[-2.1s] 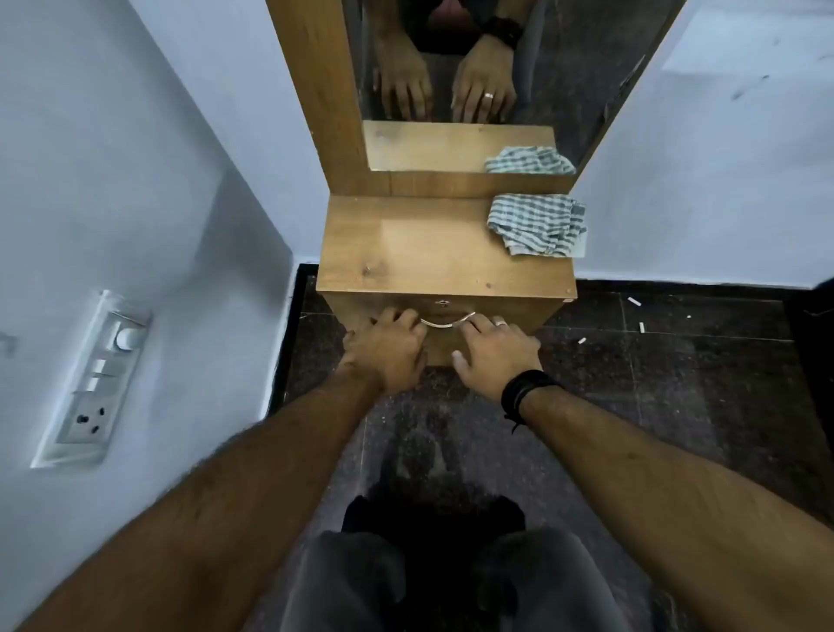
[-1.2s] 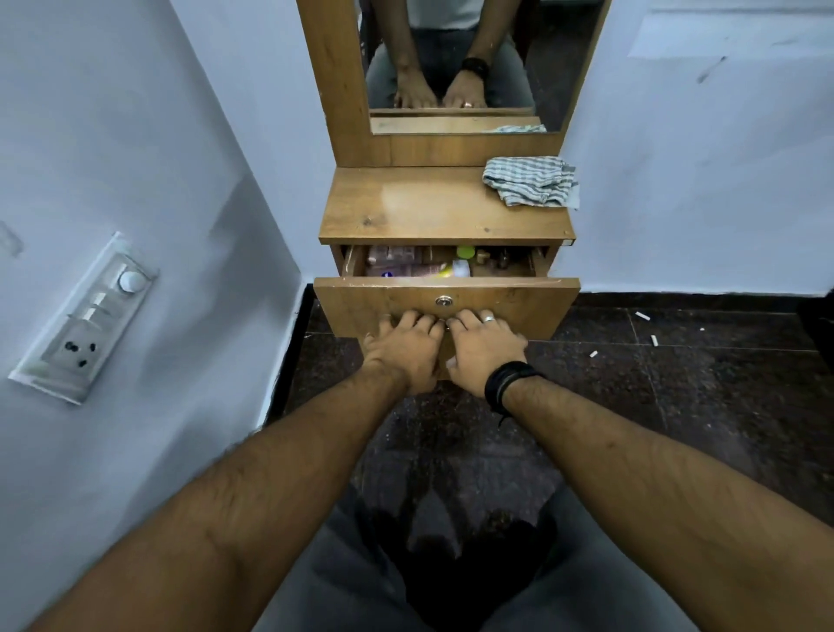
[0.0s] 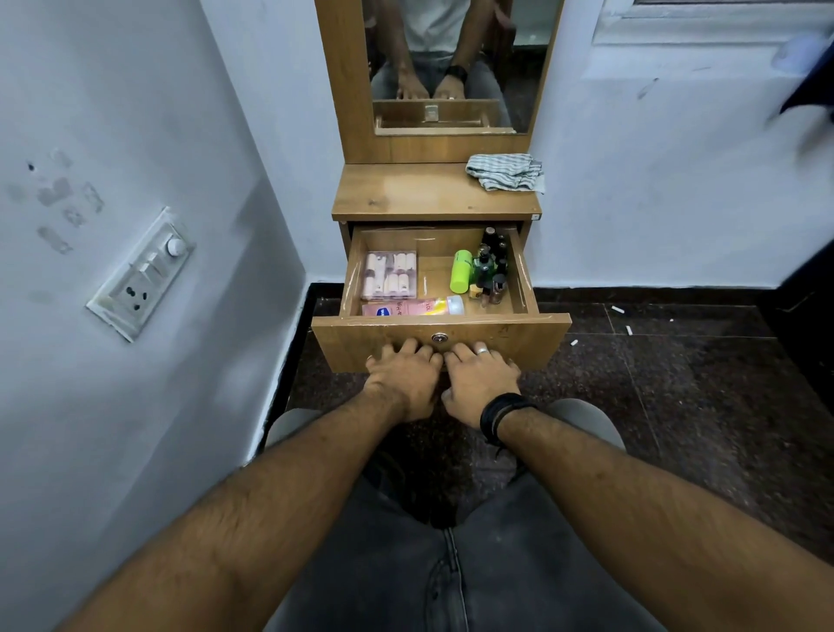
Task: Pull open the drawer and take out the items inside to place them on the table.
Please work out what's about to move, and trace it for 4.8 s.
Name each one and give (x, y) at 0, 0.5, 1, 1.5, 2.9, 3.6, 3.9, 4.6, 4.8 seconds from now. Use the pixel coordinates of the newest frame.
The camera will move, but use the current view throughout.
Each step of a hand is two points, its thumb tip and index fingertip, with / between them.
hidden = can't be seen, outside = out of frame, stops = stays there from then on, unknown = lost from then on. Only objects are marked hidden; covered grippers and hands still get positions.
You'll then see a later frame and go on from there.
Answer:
clear box of pink tubes: (390, 275) (390, 275) (390, 275) (394, 282) (399, 226) (363, 183) (362, 176) (364, 160) (364, 160)
left hand: (437, 403)/(431, 367) (436, 412)/(430, 374) (417, 288)/(417, 284) (400, 273)/(394, 269) (384, 243)/(370, 211) (349, 196)/(334, 184) (345, 191)/(336, 182) (366, 193)/(358, 186) (396, 240)/(393, 243)
right hand: (444, 395)/(451, 371) (445, 402)/(450, 377) (436, 283)/(433, 280) (412, 277)/(416, 276) (418, 209)/(413, 210) (382, 196)/(378, 179) (385, 188)/(385, 174) (393, 190)/(399, 181) (400, 241)/(404, 245)

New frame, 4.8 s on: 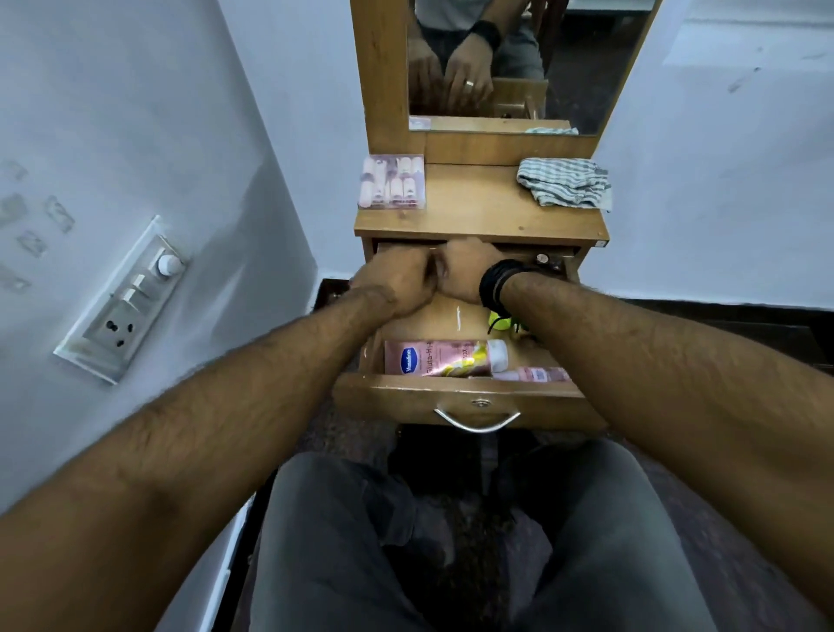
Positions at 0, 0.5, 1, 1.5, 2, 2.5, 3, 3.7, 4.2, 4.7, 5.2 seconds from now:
pink Vaseline tube: (444, 358) (431, 349) (418, 162) (373, 153) stops
lime green stick container: (499, 322) (499, 322) (499, 322) (499, 322) (499, 322) (499, 322) (499, 322) (513, 299) (510, 292) (451, 238) (428, 192)
left hand: (434, 273)/(428, 274) (421, 310)/(414, 310) (402, 229)/(381, 184) (378, 200)/(356, 164) (379, 206)/(356, 170) (378, 224)/(369, 213) (484, 357)/(482, 355) (503, 325)/(494, 307) (502, 313)/(479, 295) (464, 237)/(446, 223) (423, 200)/(411, 182)
right hand: (437, 272)/(442, 276) (467, 368)/(472, 347) (386, 210)/(409, 191) (372, 195)/(390, 173) (375, 203)/(393, 176) (399, 218)/(422, 189) (502, 361)/(501, 345) (527, 372)/(518, 354) (523, 353)/(518, 344) (460, 272)/(467, 244) (428, 212)/(435, 204)

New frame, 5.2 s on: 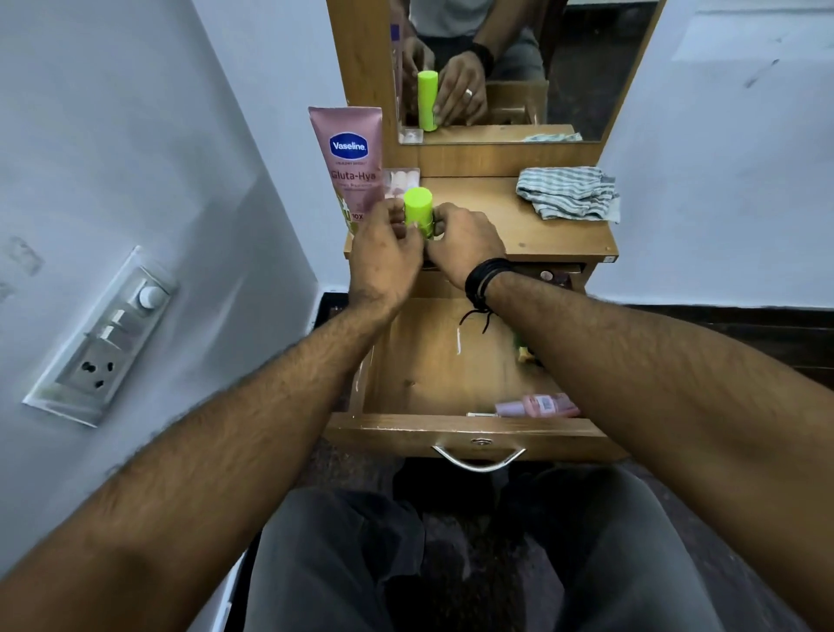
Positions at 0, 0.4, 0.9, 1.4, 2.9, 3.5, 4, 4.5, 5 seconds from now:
pink bottle with white cap: (537, 407) (537, 407) (537, 407) (537, 407) (476, 219) (429, 185) (428, 183) (416, 174) (416, 174)
left hand: (412, 223)/(399, 203) (404, 231)/(394, 212) (413, 242)/(403, 223) (512, 387)/(511, 390) (465, 248)/(447, 213) (446, 245)/(432, 211) (444, 252)/(430, 217) (469, 254)/(459, 224) (549, 346)/(546, 343)
right hand: (420, 233)/(427, 223) (404, 231)/(419, 212) (422, 237)/(436, 212) (530, 386)/(531, 382) (465, 239)/(477, 222) (425, 202)/(432, 189) (428, 209)/(436, 186) (470, 220)/(489, 199) (570, 337)/(572, 341)

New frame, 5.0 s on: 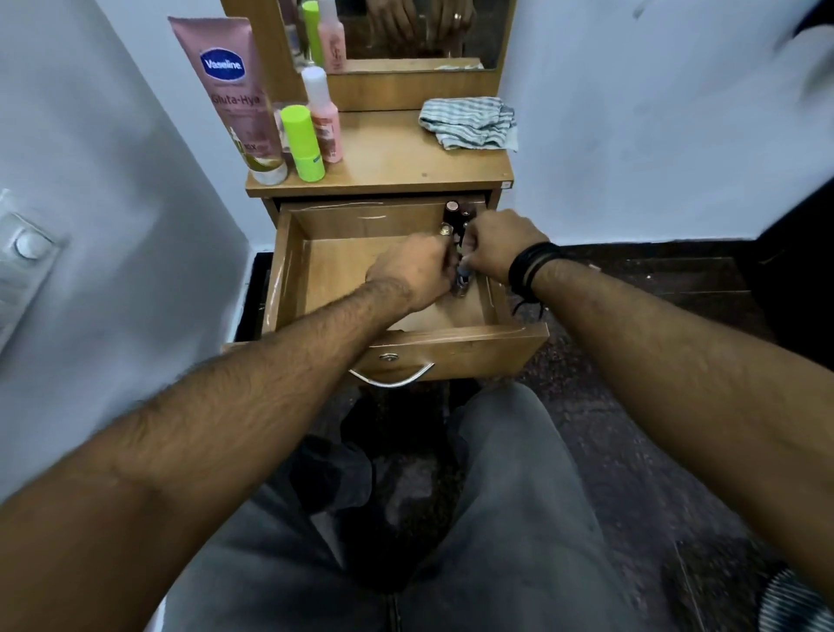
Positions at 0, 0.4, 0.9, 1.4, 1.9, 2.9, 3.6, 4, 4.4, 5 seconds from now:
slim peach nail polish: hidden (453, 282) (450, 285) (424, 187) hidden hidden hidden (382, 85) stops
brownish glitter nail polish: (461, 280) (465, 275) (462, 283) (448, 210) (410, 94) (406, 91) (406, 87) stops
left hand: (448, 266)/(447, 264) (451, 289)/(445, 275) (453, 300)/(441, 274) (426, 168)/(428, 148) (383, 71)/(386, 58) (381, 74)/(381, 61) (419, 75)/(422, 56) (444, 223)/(441, 214) (445, 264)/(439, 251) (447, 248)/(438, 233)
right hand: (467, 257)/(470, 260) (465, 276)/(466, 266) (461, 294)/(469, 276) (449, 198)/(459, 181) (413, 82)/(415, 68) (405, 85)/(407, 70) (439, 83)/(440, 78) (465, 218)/(471, 220) (472, 252)/(472, 246) (473, 255)/(481, 241)

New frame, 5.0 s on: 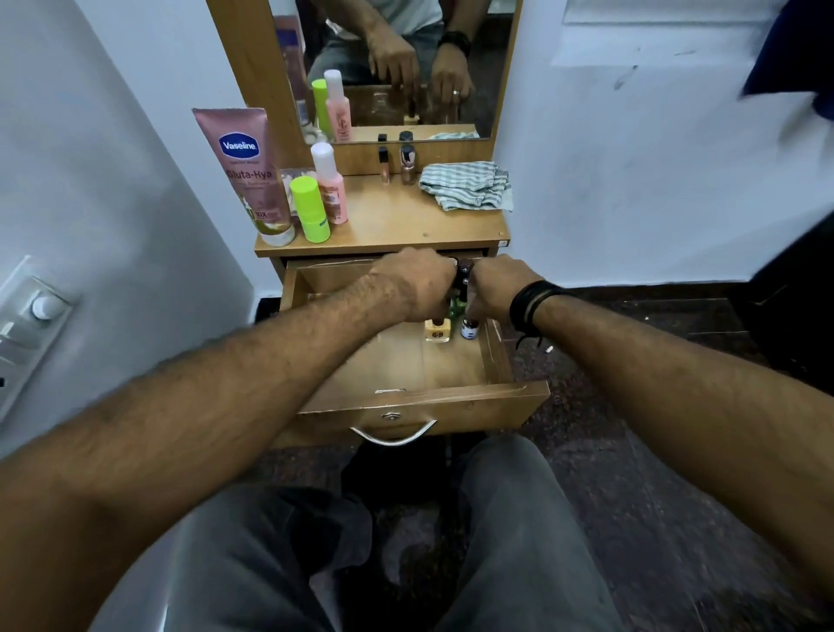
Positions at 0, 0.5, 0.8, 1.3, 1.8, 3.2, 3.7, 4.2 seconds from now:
yellow nail polish: (438, 327) (396, 173) (393, 181) (389, 182) (388, 180) (388, 180) (388, 180) hidden
dark blue nail polish with white label: (469, 324) (429, 186) (416, 180) (408, 181) (408, 178) (408, 178) (408, 178) hidden
green glass bottle with black cap: (444, 313) (444, 313) (444, 313) (444, 313) (444, 313) (446, 320) (419, 289) (393, 192)
lime green nail polish: (464, 296) (464, 296) (464, 296) (464, 296) (464, 296) (465, 305) (463, 287) (418, 189)
left hand: (447, 307)/(439, 293) (402, 142)/(392, 122) (390, 147)/(384, 135) (386, 153)/(378, 134) (381, 155)/(377, 133) (446, 304)/(440, 293) (428, 269)/(417, 248) (401, 163)/(386, 148)
right hand: (472, 312)/(480, 300) (434, 155)/(440, 150) (421, 149)/(424, 148) (411, 151)/(412, 150) (416, 151)/(416, 147) (472, 289)/(471, 285) (471, 253)/(469, 252) (423, 157)/(419, 158)

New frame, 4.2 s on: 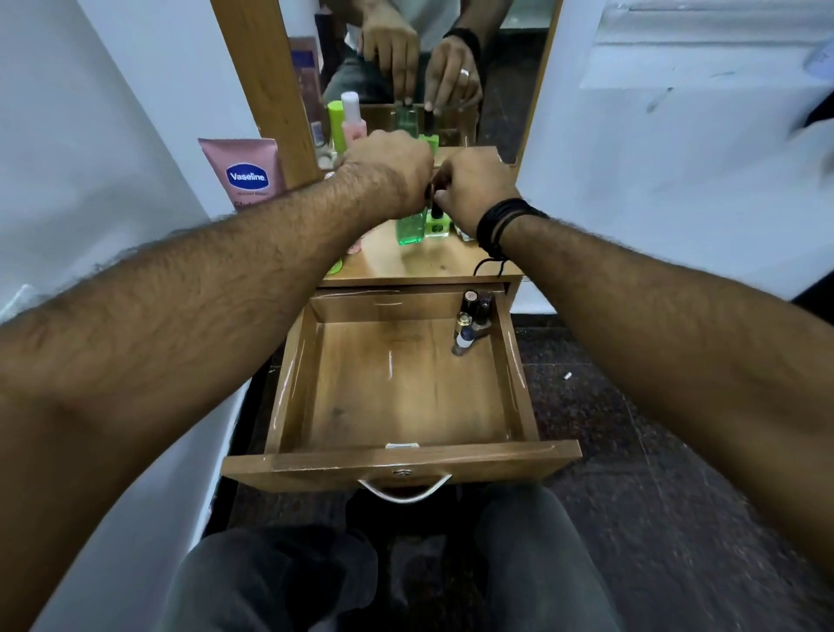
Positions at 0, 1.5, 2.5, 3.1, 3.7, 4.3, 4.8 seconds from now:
green glass bottle with black cap: (410, 224) (406, 207) stops
small clear nail polish with label: (464, 341) (464, 341) hidden (470, 335) (420, 287) hidden hidden
square beige nail polish with black cap: (482, 319) hidden (485, 328) (484, 332) (479, 308) (428, 238) (424, 236)
left hand: (420, 194)/(404, 178) (465, 336)/(461, 316) (468, 340)/(468, 325) (468, 339)/(467, 304) (422, 268)/(425, 247) (403, 214)/(407, 203) (400, 216)/(398, 207)
right hand: (445, 188)/(440, 188) (491, 316)/(488, 305) (484, 316)/(485, 309) (485, 313)/(486, 307) (487, 270)/(480, 262) (436, 202)/(431, 203) (431, 204)/(426, 202)

